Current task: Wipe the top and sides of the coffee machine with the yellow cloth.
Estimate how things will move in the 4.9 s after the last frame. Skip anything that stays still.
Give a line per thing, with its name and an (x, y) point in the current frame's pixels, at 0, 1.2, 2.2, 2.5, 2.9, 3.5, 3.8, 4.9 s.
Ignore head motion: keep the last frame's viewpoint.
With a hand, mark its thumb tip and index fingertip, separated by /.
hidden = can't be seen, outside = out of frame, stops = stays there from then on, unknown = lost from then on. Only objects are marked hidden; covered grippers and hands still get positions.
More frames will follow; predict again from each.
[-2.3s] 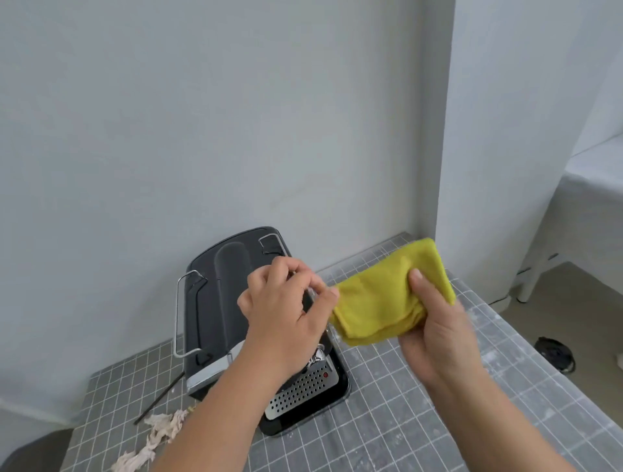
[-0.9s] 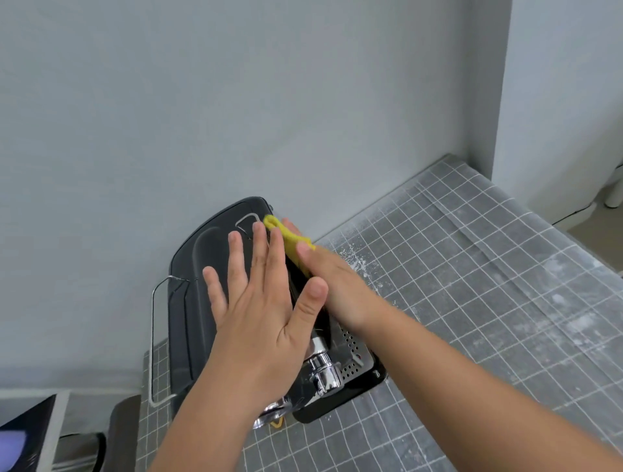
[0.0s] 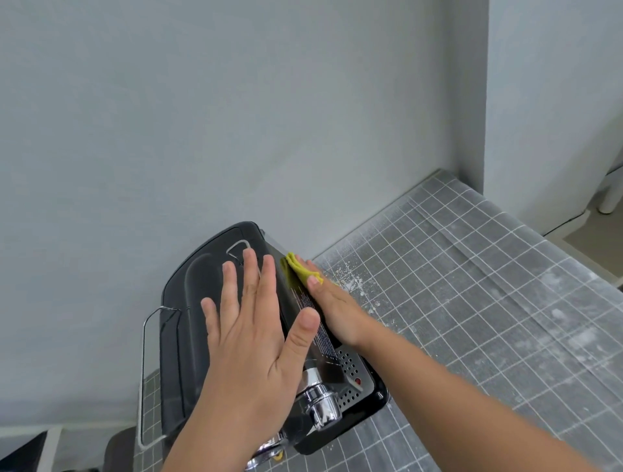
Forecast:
yellow cloth: (303, 270) (320, 280) (328, 287) (334, 290) (342, 292) (338, 301) (334, 285) (277, 256)
left hand: (301, 316)/(262, 246) (303, 313)/(264, 246) (305, 310)/(265, 246) (305, 310)/(265, 246) (306, 309)/(266, 246) (307, 311)/(266, 248) (308, 308)/(267, 246) (312, 308)/(260, 248)
right hand: (306, 274)/(291, 255) (321, 272)/(303, 264) (318, 272)/(312, 280) (328, 274)/(329, 289) (346, 271)/(333, 287) (334, 284)/(328, 294) (341, 274)/(326, 284) (287, 262)/(269, 250)

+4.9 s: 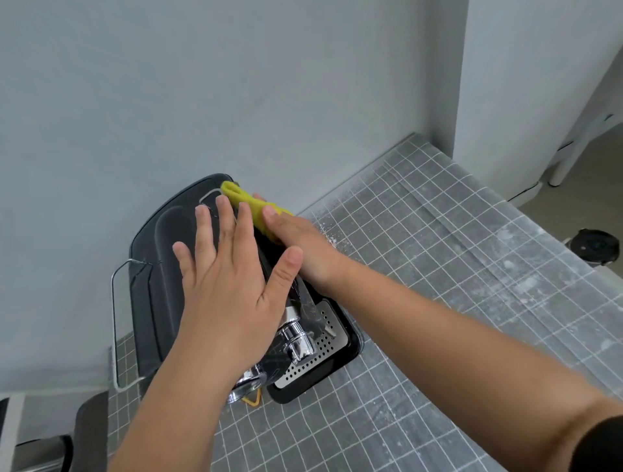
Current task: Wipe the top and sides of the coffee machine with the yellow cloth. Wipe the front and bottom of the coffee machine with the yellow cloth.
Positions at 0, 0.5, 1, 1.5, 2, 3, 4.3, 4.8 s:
yellow cloth: (253, 207) (248, 187) (266, 224) (331, 301) (393, 352) (375, 370) outside (120, 421)
left hand: (291, 245)/(237, 192) (294, 245)/(235, 192) (286, 244)/(232, 192) (288, 251)/(226, 197) (306, 445)/(320, 436) (292, 388)/(272, 370) (231, 459)/(236, 443) (130, 418)/(138, 428)
right hand: (264, 212)/(245, 203) (256, 187)/(235, 185) (267, 229)/(251, 213) (348, 288)/(309, 290) (387, 308)/(396, 311) (358, 332)/(376, 329) (236, 451)/(254, 450) (208, 323)/(204, 279)

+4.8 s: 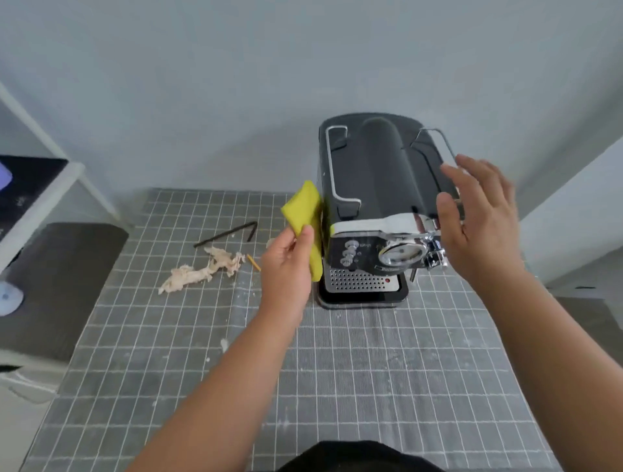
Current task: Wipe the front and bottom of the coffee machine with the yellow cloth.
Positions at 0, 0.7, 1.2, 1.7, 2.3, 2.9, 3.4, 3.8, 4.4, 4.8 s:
yellow cloth: (306, 222) (324, 214) (322, 172) (321, 151) (319, 158) (322, 171) (334, 140) (334, 138) (321, 161) (315, 193)
left hand: (308, 226)/(322, 233) (321, 204)/(320, 180) (324, 157)/(312, 139) (323, 127)/(324, 110) (320, 135)/(320, 120) (324, 158)/(319, 137) (351, 130)/(344, 105) (341, 127)/(334, 124) (321, 148)/(325, 147) (317, 191)/(317, 177)
right hand: (448, 195)/(447, 170) (458, 168)/(451, 145) (467, 173)/(454, 146) (444, 171)/(443, 145) (442, 170)/(439, 147) (327, 184)/(330, 172) (335, 187)/(333, 177) (338, 190)/(336, 178) stops

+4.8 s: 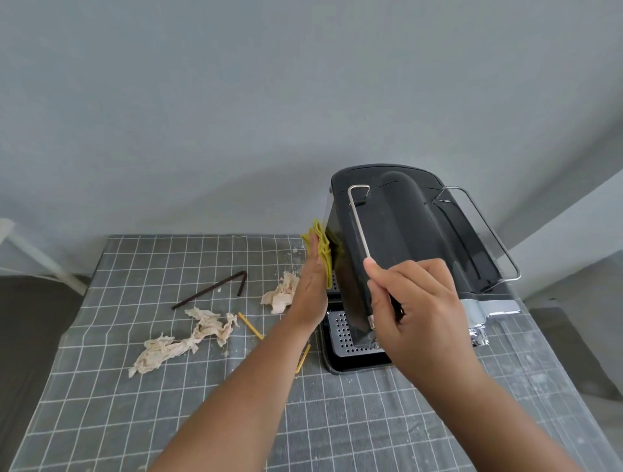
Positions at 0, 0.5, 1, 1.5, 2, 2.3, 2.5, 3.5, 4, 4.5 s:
yellow cloth: (321, 251) (339, 258) (338, 239) (316, 284) (327, 259) (355, 244) (366, 286) (349, 220) (363, 276) (336, 222)
left hand: (326, 251)/(321, 231) (347, 286)/(335, 242) (339, 258)/(331, 218) (317, 288)/(312, 262) (332, 268)/(324, 241) (364, 278)/(349, 237) (374, 325)/(369, 280) (347, 230)/(358, 214) (364, 294)/(373, 266) (341, 225)/(330, 198)
right hand: (380, 279)/(370, 258) (381, 281)/(373, 258) (380, 281)/(375, 257) (381, 282)/(375, 259) (383, 282)/(378, 261) (383, 282)/(376, 260) (387, 282)/(374, 262) (393, 287)/(377, 259) stops

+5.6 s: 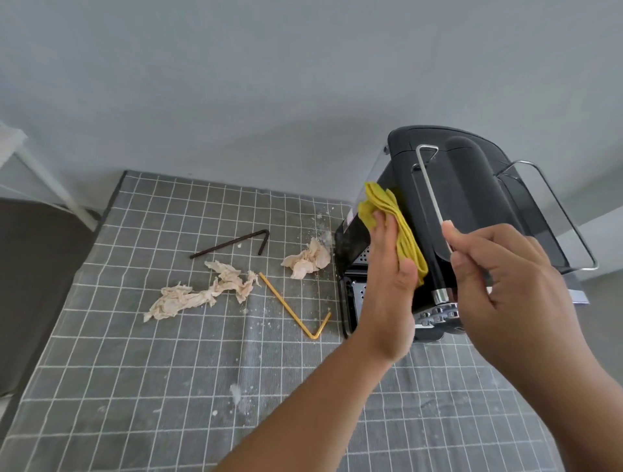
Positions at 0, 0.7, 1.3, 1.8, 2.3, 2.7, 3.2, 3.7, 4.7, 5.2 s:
yellow cloth: (394, 229) (408, 238) (305, 270) (353, 318) (352, 292) (359, 322) (439, 323) (420, 315) (415, 326) (375, 319)
left hand: (416, 249)/(393, 210) (457, 274)/(402, 213) (321, 277)/(319, 265) (371, 356)/(357, 317) (365, 326)/(353, 291) (373, 359)/(362, 319) (438, 357)/(445, 319) (419, 329)/(416, 298) (412, 362)/(414, 325) (361, 356)/(372, 314)
right hand: (458, 254)/(440, 228) (458, 253)/(442, 227) (459, 250)/(439, 226) (461, 252)/(441, 224) (473, 257)/(454, 222) (476, 405)/(451, 409) (450, 348)/(439, 341) (445, 337)/(437, 327) (443, 335)/(440, 326) (446, 332)/(442, 311)

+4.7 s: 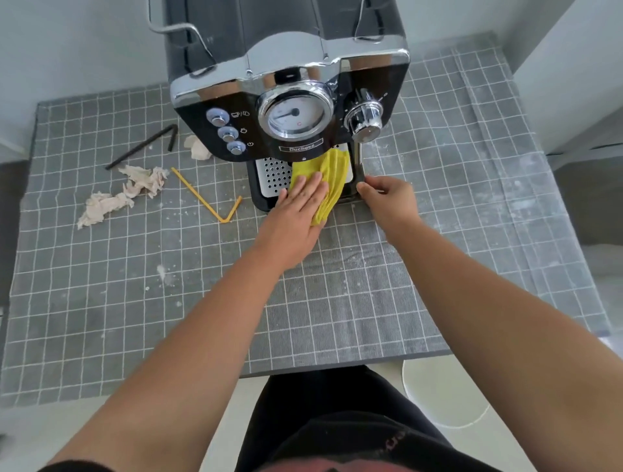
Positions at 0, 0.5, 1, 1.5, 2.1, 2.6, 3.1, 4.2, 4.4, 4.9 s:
yellow cloth: (322, 181) (285, 184) (291, 179) (334, 215) (324, 218) outside (211, 16) outside outside outside
left hand: (323, 218)/(323, 180) (278, 224)/(277, 179) (296, 206)/(289, 174) (307, 204)/(325, 203) (338, 194)/(347, 138) outside outside outside outside outside
right hand: (360, 184)/(365, 177) (365, 180)/(364, 160) (364, 186)/(361, 169) (355, 197)/(360, 185) (333, 219)/(323, 158) outside outside/(193, 27) outside outside outside

